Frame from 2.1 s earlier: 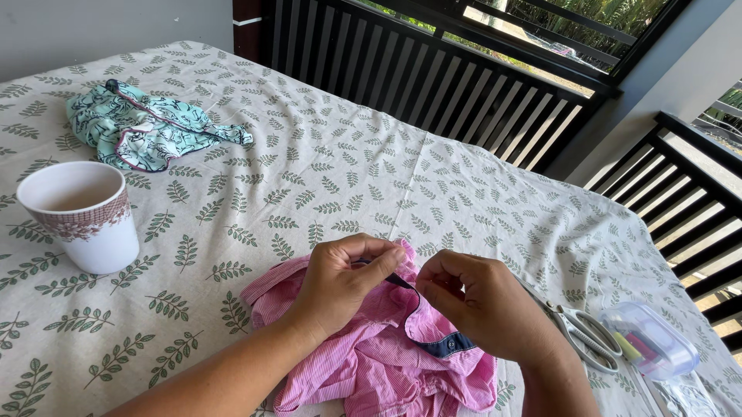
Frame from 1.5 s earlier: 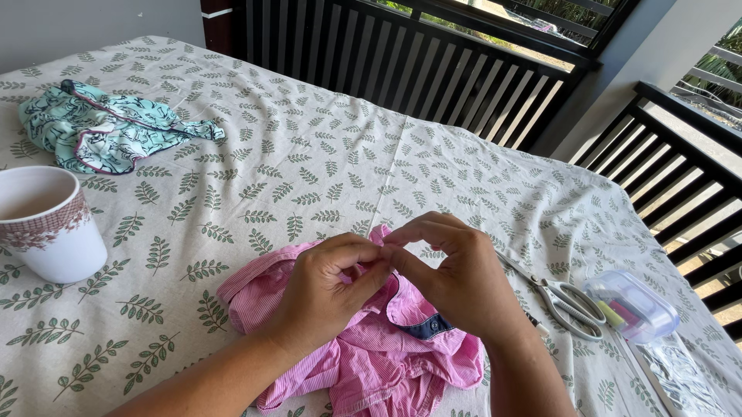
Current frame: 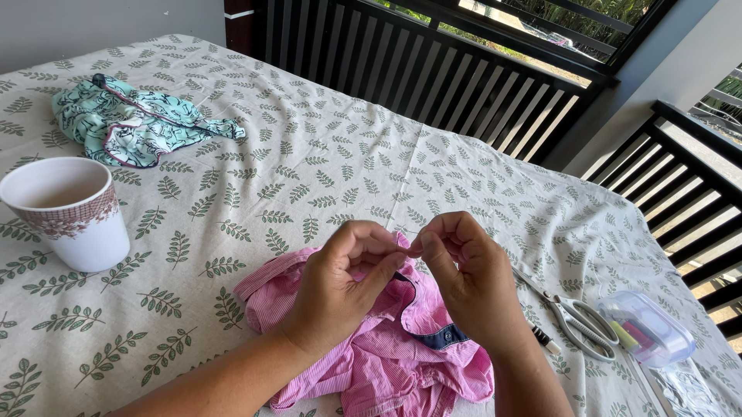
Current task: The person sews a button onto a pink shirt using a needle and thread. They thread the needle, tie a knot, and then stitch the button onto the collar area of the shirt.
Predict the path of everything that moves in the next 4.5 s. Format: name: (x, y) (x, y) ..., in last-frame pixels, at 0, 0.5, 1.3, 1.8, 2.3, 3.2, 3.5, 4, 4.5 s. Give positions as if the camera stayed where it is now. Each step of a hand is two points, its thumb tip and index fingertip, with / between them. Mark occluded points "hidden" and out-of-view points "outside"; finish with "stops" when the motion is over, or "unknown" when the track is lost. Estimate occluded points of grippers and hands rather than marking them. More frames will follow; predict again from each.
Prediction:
left hand: (400, 260)/(393, 240) (398, 258)/(382, 223) (395, 254)/(397, 240) (395, 256)/(381, 227) (395, 257)/(385, 222) stops
right hand: (428, 240)/(424, 241) (416, 247)/(424, 241) (440, 228)/(428, 234) (416, 238)/(418, 243) (408, 243)/(418, 241) (408, 244)/(419, 243) (406, 244)/(420, 244) (405, 245)/(419, 243) (398, 254)/(412, 246)

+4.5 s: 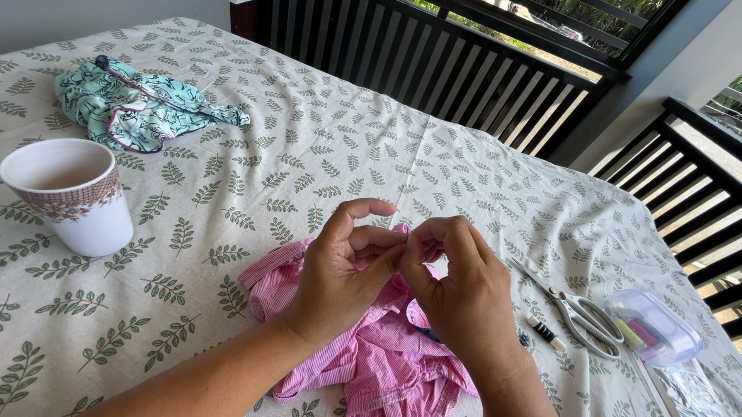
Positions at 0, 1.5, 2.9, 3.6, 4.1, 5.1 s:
left hand: (403, 251)/(393, 212) (408, 256)/(414, 230) (376, 217)/(383, 223) (473, 298)/(470, 287) (553, 333)/(551, 307) (532, 313)/(531, 296)
right hand: (407, 247)/(423, 239) (422, 260)/(414, 267) (471, 235)/(464, 233) (600, 209)/(594, 204) (695, 206)/(693, 197) (507, 222)/(504, 215)

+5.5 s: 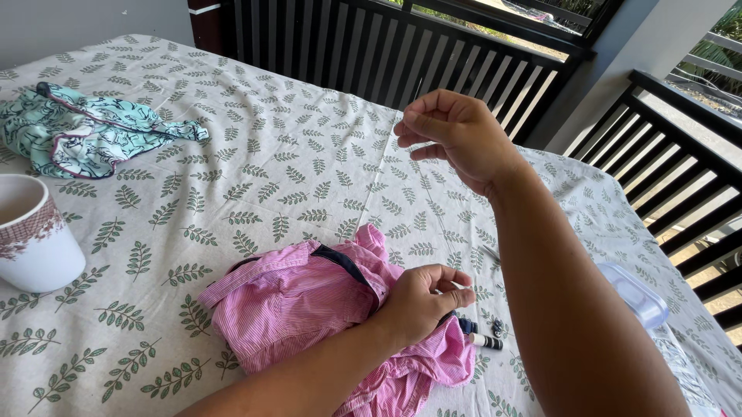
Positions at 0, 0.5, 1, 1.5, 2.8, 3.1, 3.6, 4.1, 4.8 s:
sewing needle: (417, 93) (388, 48) (325, 29) (264, 52) hidden hidden hidden hidden hidden
length of dark thread: hidden hidden (388, 183) (356, 184) (449, 250) (449, 254) (464, 269) hidden hidden
small spool of black thread: (487, 342) (459, 302) (456, 267) (443, 261) (466, 249) (487, 268) (519, 296) (525, 307) (528, 319)
scissors with pale handles: (557, 298) (557, 298) (557, 298) (557, 298) (557, 298) (557, 298) (557, 298) (557, 298) (573, 296)
left hand: (470, 294)/(466, 285) (460, 286)/(458, 266) (454, 277)/(432, 239) (455, 278)/(458, 266) (431, 254)/(439, 251) (427, 247)/(433, 244) (421, 237)/(427, 235) (415, 233)/(420, 229) (411, 219)/(417, 214)
right hand: (412, 119)/(410, 121) (389, 72)/(389, 76) (331, 50)/(329, 55) (270, 78)/(267, 81) (461, 259)/(448, 239) (475, 274)/(468, 259) (521, 296)/(516, 276) (525, 313)/(520, 299) (561, 307)/(572, 303)

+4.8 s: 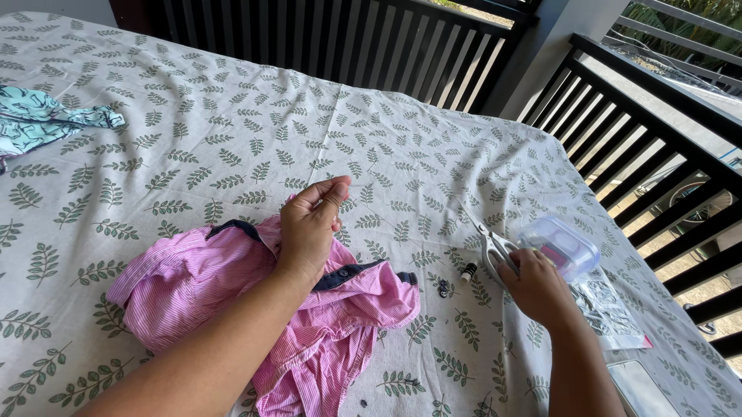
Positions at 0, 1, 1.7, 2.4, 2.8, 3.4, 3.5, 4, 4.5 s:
length of dark thread: hidden (372, 197) (366, 193) hidden hidden (373, 232) (373, 230) (369, 204) (360, 156)
scissors with pale handles: (496, 247) (461, 268) (428, 269) (473, 254) (494, 265) stops
left hand: (343, 186)/(350, 182) (336, 181)/(344, 178) (332, 180)/(339, 177) (334, 182)/(341, 179) (340, 187)/(347, 184) (341, 188)/(348, 184) (342, 187)/(349, 182) (354, 145)/(364, 139) (338, 119)/(356, 118)
right hand: (501, 263)/(512, 258) (488, 293)/(513, 277) (451, 308)/(488, 268) (486, 283)/(524, 270) (461, 253)/(458, 244) (400, 238)/(399, 240) (397, 235)/(398, 237) (435, 150)/(425, 156) (412, 147)/(387, 153)

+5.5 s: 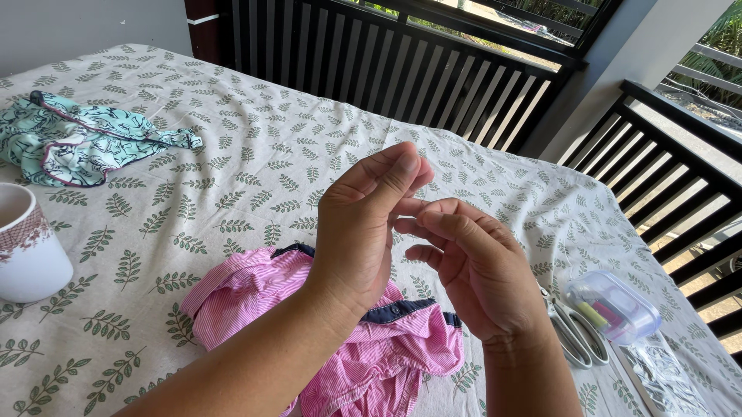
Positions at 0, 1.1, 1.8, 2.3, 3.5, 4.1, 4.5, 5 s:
length of dark thread: (417, 202) (408, 202) (443, 190) (405, 177) (445, 219) (452, 219) (460, 216) (464, 211)
left hand: (406, 159)/(417, 154) (392, 155)/(400, 151) (418, 197)/(404, 184) (336, 169)/(312, 181) (442, 193)/(448, 195) (448, 207)/(451, 206) (452, 211)/(456, 208) (457, 216)/(462, 214)
right hand: (445, 209)/(425, 216) (432, 214)/(421, 214) (485, 196)/(473, 194) (488, 201)/(479, 203) (478, 202)/(466, 190) (491, 207)/(466, 190) (489, 205)/(467, 191) (487, 206)/(475, 198)

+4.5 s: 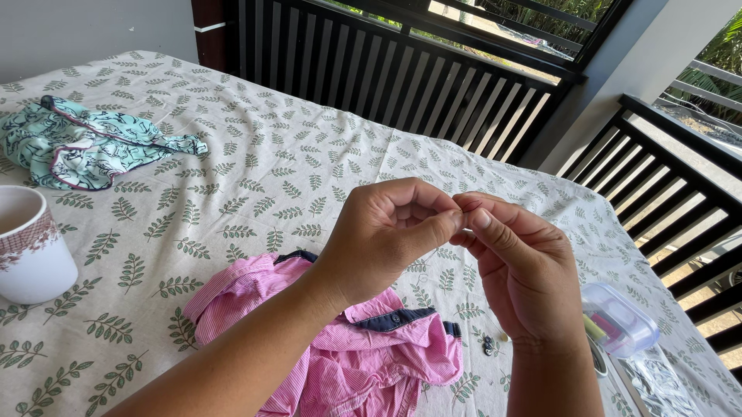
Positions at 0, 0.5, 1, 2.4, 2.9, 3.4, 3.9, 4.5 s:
sewing needle: hidden hidden hidden hidden hidden (462, 226) (459, 224) (472, 212)
length of dark thread: (463, 226) (466, 221) (468, 220) (441, 234) (463, 218) (452, 240) (452, 239) (447, 227)
left hand: (455, 221)/(458, 218) (459, 226)/(464, 224) (457, 215)/(468, 228) (372, 192)/(386, 165) (455, 222)/(457, 218) (450, 232)/(449, 227) (450, 230)/(451, 219) (441, 237)/(453, 239)
right hand: (490, 216)/(469, 202) (489, 216)/(477, 208) (490, 217)/(480, 205) (513, 209)/(512, 211) (496, 214)/(482, 196) (461, 244)/(462, 216) (467, 234)/(475, 232) (492, 210)/(497, 210)

